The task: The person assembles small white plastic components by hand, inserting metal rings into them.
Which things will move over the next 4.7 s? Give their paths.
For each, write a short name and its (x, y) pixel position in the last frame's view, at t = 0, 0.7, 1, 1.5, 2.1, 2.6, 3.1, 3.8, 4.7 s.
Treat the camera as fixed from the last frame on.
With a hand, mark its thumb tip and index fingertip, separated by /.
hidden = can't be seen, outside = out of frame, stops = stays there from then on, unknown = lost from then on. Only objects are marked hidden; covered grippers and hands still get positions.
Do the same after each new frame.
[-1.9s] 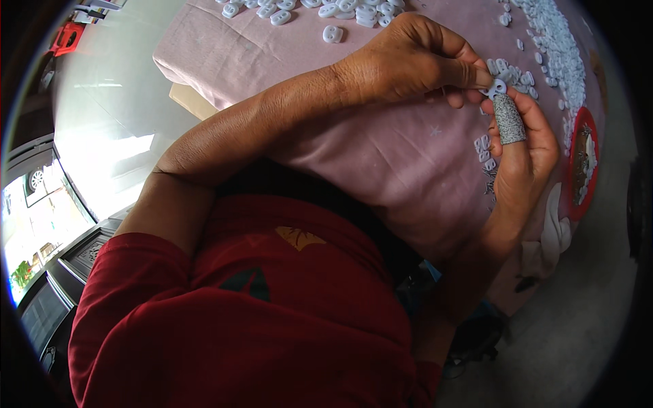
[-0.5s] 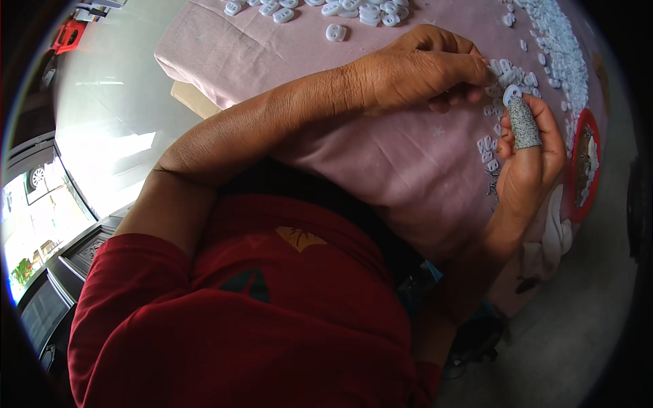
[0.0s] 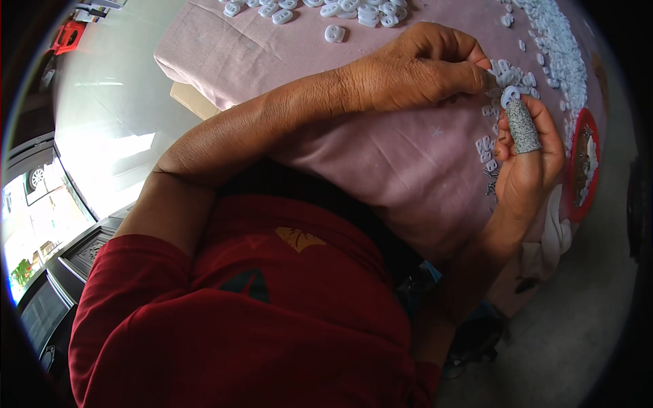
white oval plastic housing: (510, 96) (503, 95) (498, 94) (497, 80) (493, 89) (485, 94) (481, 99) (475, 112) (467, 112)
left hand: (490, 86)/(486, 88) (489, 88)/(490, 93) (490, 85)/(488, 91) (489, 76)/(486, 82) (486, 78)/(487, 86) (486, 86)/(480, 91) (481, 89)/(474, 92) (475, 102)/(468, 99) (473, 106)/(465, 105)
right hand: (520, 114)/(509, 93) (512, 115)/(506, 95) (506, 114)/(500, 95) (498, 100)/(493, 80) (479, 96)/(498, 81) (479, 100)/(494, 78) (476, 100)/(488, 80) (480, 111)/(486, 104) (457, 111)/(475, 103)

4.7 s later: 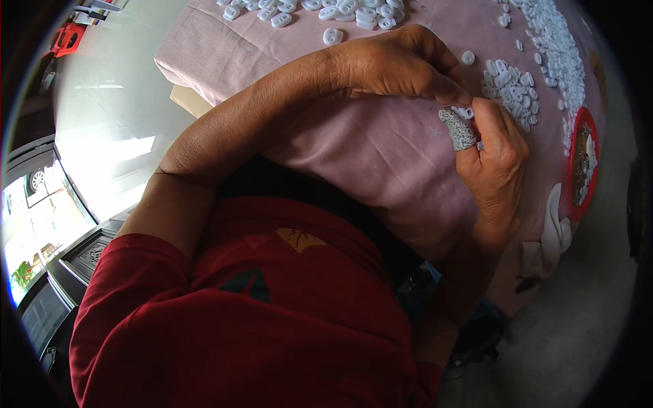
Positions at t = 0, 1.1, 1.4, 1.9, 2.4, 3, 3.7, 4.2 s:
white oval plastic housing: (464, 112) (459, 115) (465, 110) (473, 102) (477, 105) hidden hidden hidden
left hand: (470, 106)/(463, 105) (464, 109)/(455, 107) (461, 109)/(458, 106) (468, 92)/(467, 94) (471, 92)/(469, 94) (466, 52)/(463, 43) (482, 140)/(495, 136) (468, 106)/(477, 97)
right hand: (455, 112)/(472, 103) (457, 113)/(469, 117) (457, 114)/(469, 119) (471, 107)/(481, 87) (476, 108)/(487, 93) (525, 153)/(522, 142) (521, 155)/(518, 146) (502, 165)/(498, 156)

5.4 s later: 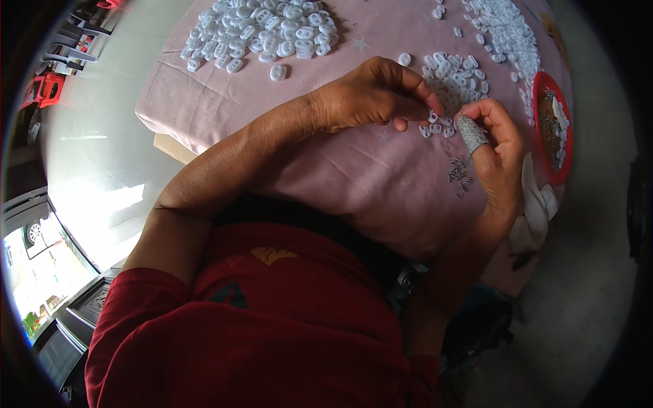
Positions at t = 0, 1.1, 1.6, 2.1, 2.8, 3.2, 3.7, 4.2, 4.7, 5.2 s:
small white plastic insert: (433, 116) (437, 98) (436, 100) (434, 101) (430, 102) (429, 95) (426, 92) (423, 91) (423, 88) (423, 85)
small metal spring: hidden (447, 94) (442, 98) (437, 100) (436, 97) hidden hidden hidden hidden (431, 83)
left hand: (427, 116)/(438, 113) (430, 93)/(440, 89) (427, 96)/(443, 87) (429, 104)/(437, 96) (425, 102)/(431, 93) (424, 87)/(429, 85) (422, 85)/(428, 81) (423, 85)/(428, 81) (422, 78)/(427, 76) (423, 80)/(427, 76)
right hand: (469, 124)/(468, 115) (462, 112)/(457, 92) (454, 113)/(454, 94) (447, 117)/(445, 101) (448, 111)/(444, 101) (447, 101)/(446, 96) (439, 95)/(440, 91) (437, 95)/(439, 91) (434, 92)/(432, 81) (444, 96)/(441, 82)

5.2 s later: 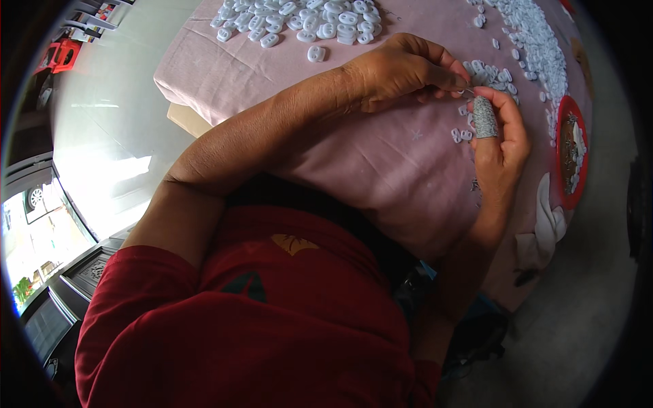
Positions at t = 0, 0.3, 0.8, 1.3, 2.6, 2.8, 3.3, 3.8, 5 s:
small white plastic insert: (462, 92) (461, 87) (459, 80) (456, 73) (460, 78) (463, 81) (464, 83) stops
left hand: (464, 86)/(466, 83) (464, 93)/(468, 90) (464, 95)/(469, 95) (456, 66)/(457, 70) (455, 67)/(462, 71) (458, 66)/(465, 70) (464, 74)/(469, 79) (463, 73)/(467, 76) (465, 75)/(461, 75)
right hand: (480, 105)/(479, 91) (478, 108)/(477, 97) (475, 107)/(473, 96) (492, 121)/(487, 95) (475, 108)/(470, 93) (476, 110)/(469, 90) (480, 102)/(481, 88) (484, 102)/(485, 79) (481, 101)/(481, 79)

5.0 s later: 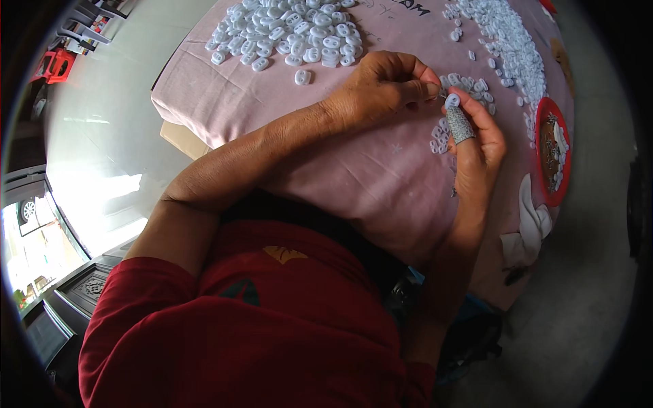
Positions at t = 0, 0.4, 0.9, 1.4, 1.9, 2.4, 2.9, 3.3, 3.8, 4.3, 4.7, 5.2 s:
white oval plastic housing: (452, 101) (448, 101) (447, 101) (444, 101) (442, 102) (443, 101) (443, 101) (444, 105) (442, 111) stops
left hand: (438, 90)/(436, 89) (433, 93)/(433, 93) (434, 96)/(437, 94) (431, 93)/(433, 95) (433, 97)/(433, 97) (433, 97)/(432, 97) (436, 92)/(435, 96) (443, 93)/(440, 103) (442, 101)/(438, 108) (439, 107)/(436, 111) (437, 111)/(434, 114) (434, 112)/(431, 114)
right hand: (455, 112)/(455, 91) (453, 114)/(452, 89) (452, 116)/(451, 90) (450, 115)/(448, 90) (448, 116)/(447, 89) (448, 115)/(447, 88) (435, 112)/(446, 85) (443, 115)/(452, 85) (438, 115)/(446, 91) (442, 121)/(443, 94) (436, 120)/(446, 99) (429, 121)/(442, 115)

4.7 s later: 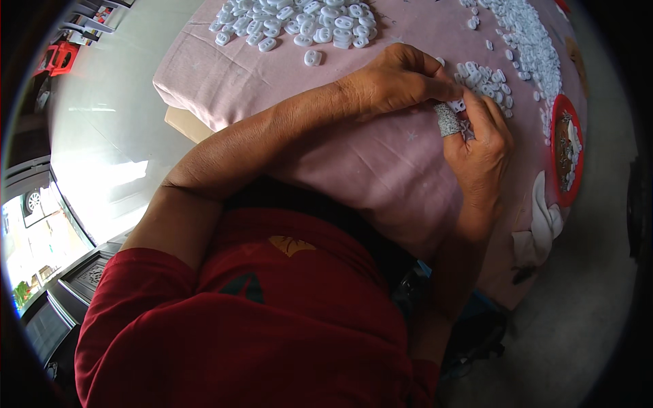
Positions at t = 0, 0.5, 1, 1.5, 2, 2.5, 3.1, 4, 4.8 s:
white oval plastic housing: (457, 105) (456, 102) (456, 99) (455, 96) (460, 100) hidden hidden (361, 57) (361, 57)
left hand: (456, 98)/(452, 102) (452, 100)/(448, 101) (449, 103)/(447, 103) (453, 88)/(451, 90) (455, 94)/(453, 95) (430, 67)/(420, 68) (424, 81)/(422, 69) (467, 157)/(480, 145) (473, 113)/(466, 114)
right hand: (453, 108)/(464, 87) (446, 108)/(460, 104) (447, 112)/(456, 111) (452, 105)/(465, 84) (461, 105)/(465, 86) (463, 122)/(468, 119) (496, 136)/(494, 125) (501, 138)/(497, 130) (487, 127)/(483, 109)

